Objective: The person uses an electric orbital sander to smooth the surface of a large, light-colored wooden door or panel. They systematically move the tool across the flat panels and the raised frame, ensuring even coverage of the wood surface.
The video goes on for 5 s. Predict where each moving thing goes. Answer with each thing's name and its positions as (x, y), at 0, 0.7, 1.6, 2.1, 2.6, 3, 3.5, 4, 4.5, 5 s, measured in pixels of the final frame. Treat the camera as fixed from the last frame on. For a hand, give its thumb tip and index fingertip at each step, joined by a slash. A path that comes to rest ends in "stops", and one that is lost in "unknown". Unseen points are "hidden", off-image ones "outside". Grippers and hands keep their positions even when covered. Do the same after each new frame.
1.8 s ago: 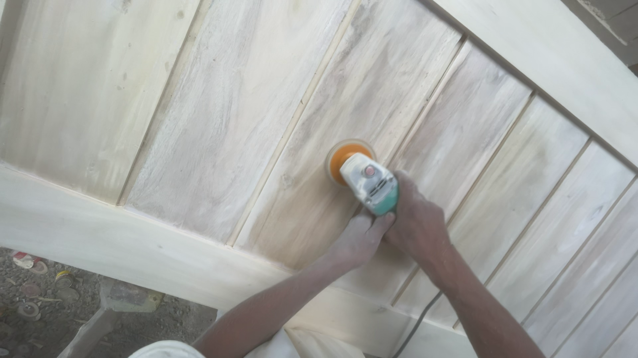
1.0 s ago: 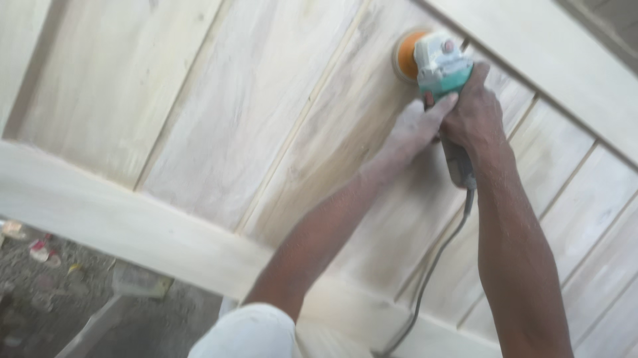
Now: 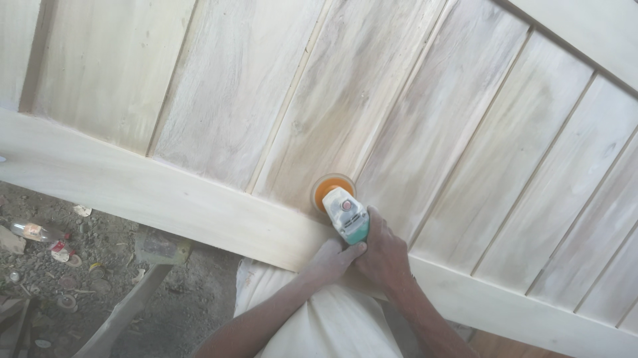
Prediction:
teal and white corded sander with orange disc: (348, 218) (367, 196) (436, 19) (412, 50) (317, 204) (332, 173) (408, 15) (373, 42) (286, 164) (284, 185)
left hand: (363, 247)/(363, 241) (382, 223)/(380, 208) (450, 36)/(427, 57) (422, 71)/(404, 85) (334, 228)/(339, 226) (350, 198)/(354, 193) (419, 36)/(408, 61) (382, 64)/(373, 80) (301, 189)/(302, 179) (300, 206)/(303, 198)
right hand: (353, 245)/(373, 206) (372, 224)/(394, 185) (420, 43)/(459, 18) (396, 74)/(435, 47) (329, 234)/(339, 185) (346, 199)/(355, 153) (397, 42)/(433, 9) (361, 71)/(399, 34) (296, 186)/(302, 144) (298, 207)/(302, 164)

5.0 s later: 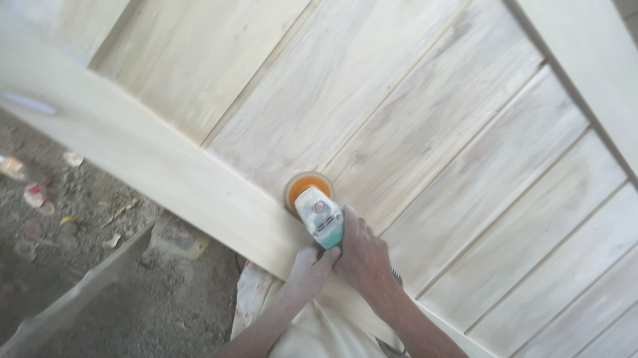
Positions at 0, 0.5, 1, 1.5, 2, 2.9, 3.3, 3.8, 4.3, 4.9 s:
teal and white corded sander with orange disc: (324, 222) (361, 195) (459, 100) (515, 7) (531, 48) (537, 32) (528, 78) (387, 184) (347, 211) (299, 204)
left hand: (336, 248)/(337, 238) (374, 225)/(375, 214) (469, 126)/(450, 136) (529, 22)/(503, 50) (540, 70)/(502, 86) (552, 51)/(516, 74) (541, 99)/(503, 116) (391, 211)/(389, 211) (356, 245)/(350, 232) (305, 233)/(303, 229)
right hand: (335, 250)/(350, 207) (374, 225)/(391, 182) (440, 131)/(489, 95) (492, 34)/(538, 15) (506, 69)/(555, 59) (511, 59)/(562, 43) (504, 95)/(548, 88) (376, 210)/(409, 184) (334, 239)/(371, 212) (284, 226)/(320, 196)

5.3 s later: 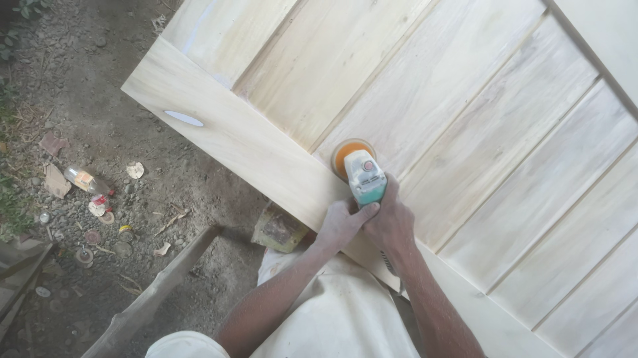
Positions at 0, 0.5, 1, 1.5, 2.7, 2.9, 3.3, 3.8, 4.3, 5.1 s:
teal and white corded sander with orange disc: (366, 182) (329, 148) (394, 211) (372, 171) (380, 206) (392, 192) (364, 175) (411, 121) (469, 54) outside
left hand: (377, 204)/(372, 202) (340, 173)/(343, 173) (400, 239)/(390, 238) (384, 196)/(380, 198) (392, 232)/(387, 234) (399, 220)/(396, 214) (378, 202)/(378, 197) (426, 143)/(415, 144) (481, 73)/(457, 100) outside/(503, 35)
right hand: (360, 204)/(388, 172) (326, 173)/(352, 137) (378, 230)/(415, 206) (366, 199)/(396, 161) (375, 238)/(405, 192) (383, 219)/(417, 187) (371, 201)/(390, 162) (407, 144)/(439, 110) (451, 75)/(495, 47) (491, 16)/outside

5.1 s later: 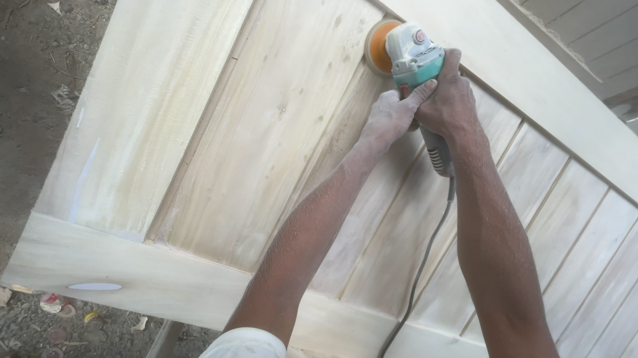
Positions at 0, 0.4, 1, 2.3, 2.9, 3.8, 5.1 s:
teal and white corded sander with orange disc: (416, 63) (451, 90) (368, 248) (433, 91) (436, 115) (370, 309) (335, 341)
left hand: (439, 79)/(420, 108) (472, 112)/(442, 136) (383, 281)/(372, 274) (448, 114)/(429, 138) (456, 134)/(433, 154) (382, 345)/(373, 329) outside
right hand: (404, 91)/(441, 58) (431, 117)/(474, 91) (369, 274)/(393, 235) (418, 119)/(458, 89) (422, 139)/(461, 110) (370, 339)/(394, 300) outside/(360, 335)

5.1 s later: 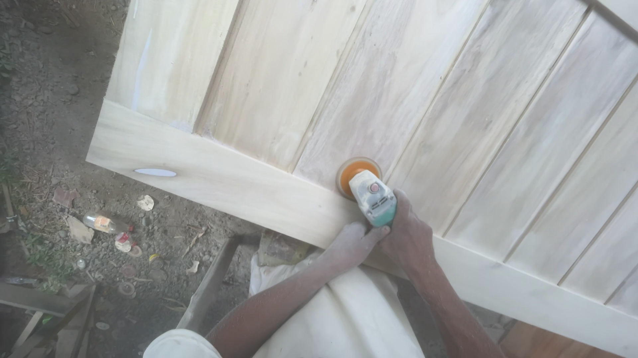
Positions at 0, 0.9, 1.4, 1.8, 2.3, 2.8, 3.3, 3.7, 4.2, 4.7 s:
teal and white corded sander with orange disc: (375, 201) (400, 196) (375, 190) (388, 211) (375, 196) (412, 107) (469, 5) (446, 49) (356, 176) (361, 153)
left hand: (384, 231)/(376, 240) (409, 224)/(396, 231) (387, 217)/(380, 226) (397, 238)/(383, 248) (388, 222)/(377, 236) (427, 128)/(412, 151) (483, 21)/(455, 49) (460, 70)/(435, 81) (374, 202)/(375, 206) (378, 178)/(379, 179)
right hand: (380, 228)/(399, 193) (400, 219)/(424, 188) (379, 217)/(401, 179) (390, 236)/(412, 201) (383, 221)/(401, 183) (411, 133)/(438, 95) (453, 31)/outside (431, 71)/(469, 43) (365, 202)/(381, 159) (376, 181)/(387, 135)

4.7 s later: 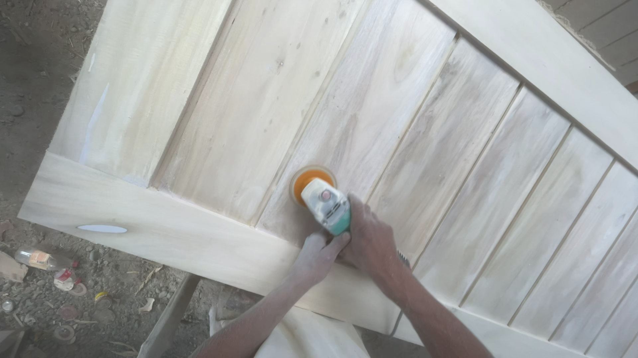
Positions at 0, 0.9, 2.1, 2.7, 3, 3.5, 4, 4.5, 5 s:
teal and white corded sander with orange disc: (329, 209) (408, 58) (301, 210) (380, 93) (390, 46) (422, 56) (383, 165) (330, 244) (299, 231)
left hand: (345, 235)/(346, 233) (417, 73)/(407, 91) (317, 236)/(319, 233) (388, 117)/(384, 130) (400, 62)/(397, 80) (430, 72)/(420, 89) (386, 193)/(381, 191) (336, 276)/(337, 267) (306, 261)/(311, 255)
right hand: (344, 238)/(353, 194) (391, 82)/(427, 58) (315, 237)/(324, 194) (369, 121)/(403, 87) (379, 76)/(416, 46) (405, 82)/(445, 56) (370, 188)/(405, 162) (331, 272)/(353, 236) (300, 262)/(322, 225)

